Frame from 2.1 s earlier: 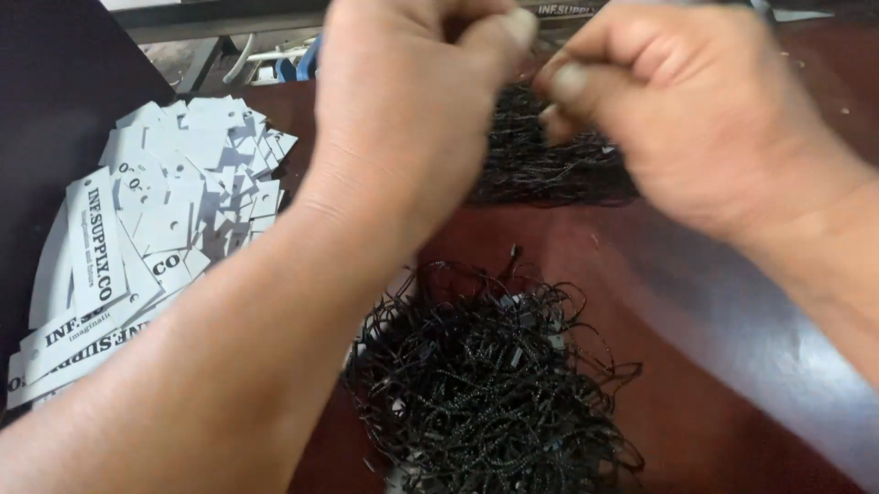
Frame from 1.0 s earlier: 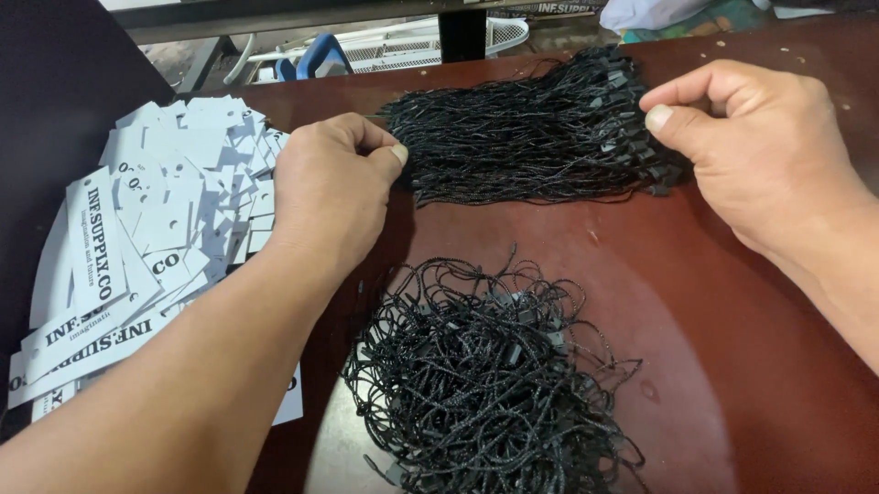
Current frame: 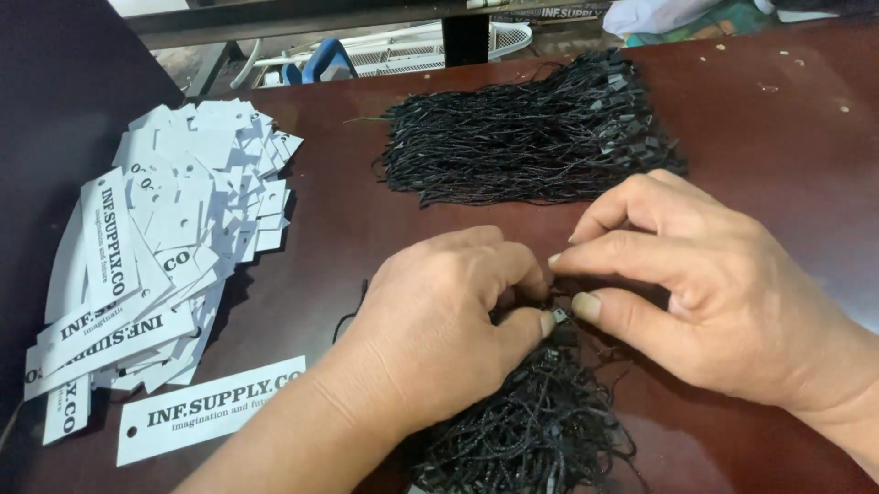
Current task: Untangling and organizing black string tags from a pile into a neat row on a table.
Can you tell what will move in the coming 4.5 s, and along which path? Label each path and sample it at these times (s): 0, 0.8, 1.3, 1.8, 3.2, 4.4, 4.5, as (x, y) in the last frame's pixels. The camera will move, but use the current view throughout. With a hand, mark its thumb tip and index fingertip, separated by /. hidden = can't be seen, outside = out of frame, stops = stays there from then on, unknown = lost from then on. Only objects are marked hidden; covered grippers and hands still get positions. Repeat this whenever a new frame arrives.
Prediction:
black string tag: (560, 307) (568, 272) (574, 278) (618, 166) (536, 163) hidden hidden
left hand: (540, 315)/(529, 309) (548, 264)/(538, 259) (590, 308)/(592, 261) (478, 205)/(472, 235) (399, 175)/(406, 182) (500, 270)/(479, 288) (497, 248)/(489, 263)
right hand: (579, 301)/(558, 268) (566, 269)/(572, 231) (583, 248)/(593, 243) (762, 139)/(785, 123) (672, 136)/(663, 138) (712, 103)/(694, 106) (662, 138)/(649, 130)

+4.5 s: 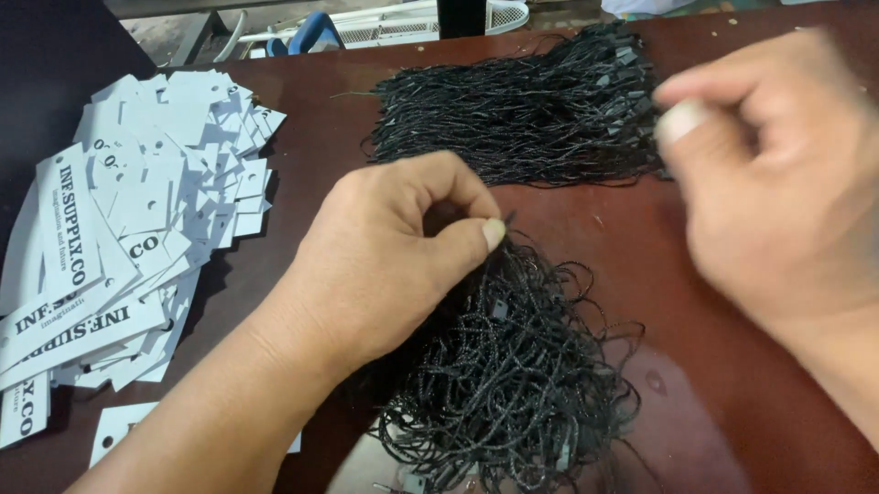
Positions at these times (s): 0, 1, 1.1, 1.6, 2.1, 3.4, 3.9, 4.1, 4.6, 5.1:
black string tag: (508, 225) (576, 183) (607, 174) (646, 168) (578, 147) (537, 129) (537, 129) (538, 131) hidden hidden
black string tag: hidden hidden hidden hidden hidden hidden hidden hidden (508, 258) (478, 214)
left hand: (497, 232)/(488, 248) (549, 233)/(520, 265) (541, 259)/(508, 285) (674, 210)/(647, 203) (440, 178)/(446, 209) (392, 146)/(401, 162) (394, 145)/(404, 155) (391, 146)/(397, 141) (504, 262)/(487, 279) (468, 193)/(463, 218)
right hand: (679, 111)/(665, 102) (717, 92)/(739, 85) (736, 91)/(753, 81) (658, 112)/(685, 90) (712, 92)/(719, 98) (689, 113)/(674, 111) (686, 116)/(672, 116) (698, 121)/(673, 116) (707, 116)/(688, 97) (702, 92)/(691, 73)

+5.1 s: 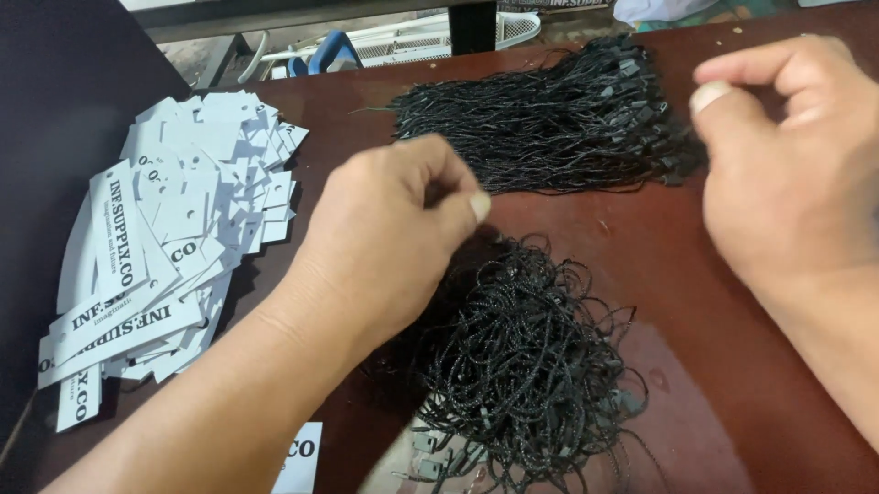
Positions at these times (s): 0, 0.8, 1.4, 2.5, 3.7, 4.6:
white printed paper tag: (301, 457) (301, 457) (301, 457) (301, 457) (301, 457) (291, 316)
black string tag: (486, 220) (563, 204) (607, 157) (553, 134) hidden hidden
left hand: (476, 201)/(472, 224) (560, 209)/(535, 154) (485, 208)/(479, 232) (424, 159)/(423, 176) (297, 289)/(325, 238) (274, 288)/(265, 299)
right hand: (699, 103)/(688, 85) (558, 196)/(562, 199) (745, 92)/(736, 92) (688, 105)/(681, 105) (716, 72)/(705, 81) (707, 80)/(695, 91)

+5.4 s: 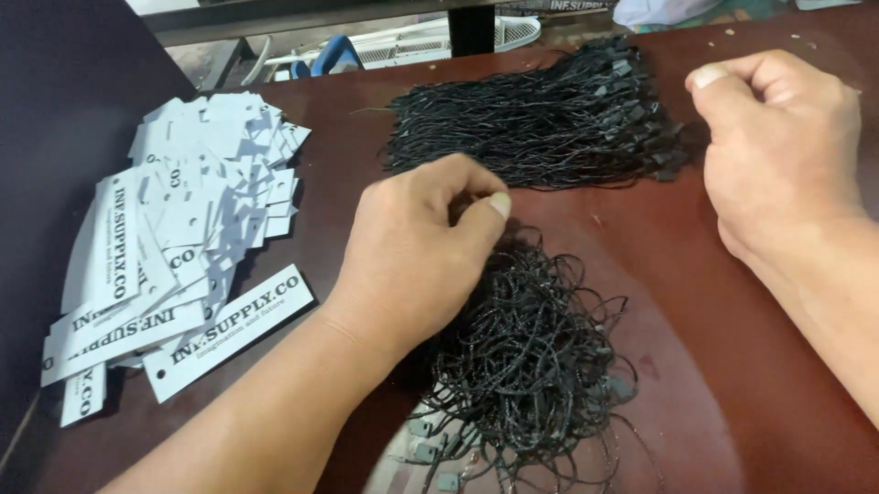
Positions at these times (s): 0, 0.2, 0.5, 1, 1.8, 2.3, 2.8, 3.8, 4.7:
black string tag: hidden hidden (508, 237) (494, 221) (507, 226) (516, 209) (526, 212) (558, 208) (599, 181)
left hand: (490, 202)/(503, 220) (488, 234)/(505, 227) (492, 227)/(483, 238) (478, 216)/(487, 202) (496, 225)/(491, 212) (486, 222)/(508, 203) (458, 239)/(491, 234) (510, 227)/(507, 255) (533, 214)/(524, 255)
right hand: (702, 79)/(696, 89) (715, 69)/(699, 80) (726, 55)/(705, 81) (728, 58)/(716, 69) (517, 229)/(536, 229) (544, 205)/(547, 217) (550, 196)/(568, 180) (592, 202)/(601, 190) (694, 137)/(685, 137)

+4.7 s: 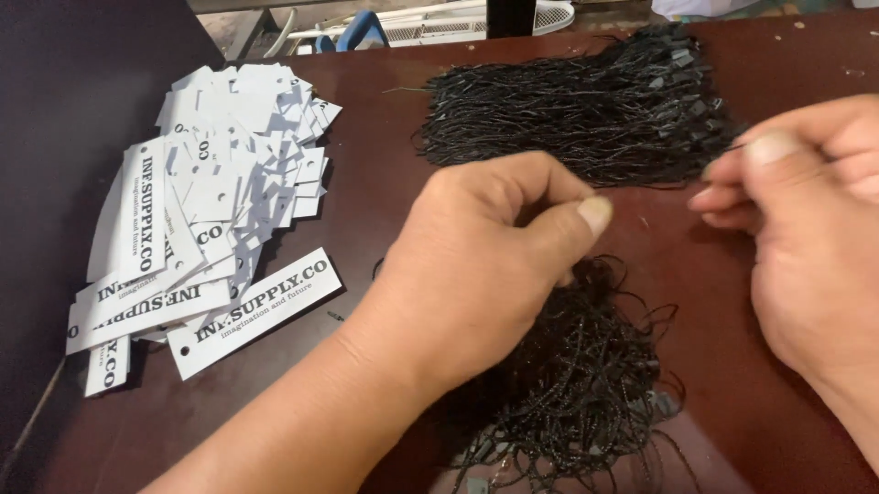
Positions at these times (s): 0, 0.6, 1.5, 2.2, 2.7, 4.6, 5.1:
black string tag: (662, 184) (659, 211) (622, 145) (594, 102) (582, 108) hidden hidden
left hand: (591, 215)/(580, 259) (657, 258)/(663, 155) (455, 151)/(452, 186) (452, 115)/(454, 128) (448, 124)/(449, 130) (517, 234)/(503, 241) (528, 235)/(509, 247)
right hand: (769, 141)/(757, 142) (711, 178)/(718, 170) (810, 115)/(816, 121) (745, 72)/(748, 69) (734, 93)/(724, 87) unknown

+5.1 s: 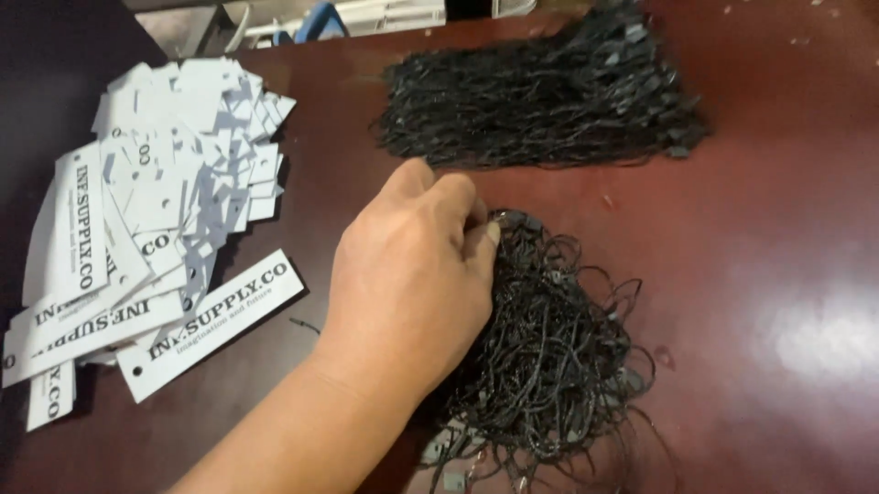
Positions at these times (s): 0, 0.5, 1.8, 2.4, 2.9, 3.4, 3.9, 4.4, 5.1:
black string tag: hidden hidden (545, 232) (550, 198) (605, 172) (637, 111) (562, 70) (539, 87) hidden
left hand: (484, 226)/(465, 240) (487, 246)/(487, 242) (517, 214)/(527, 194) (443, 250)/(459, 267) (537, 222)/(535, 261) (502, 198)/(477, 237) (393, 100)/(386, 140) (395, 118)/(394, 135) (349, 125)/(375, 104)

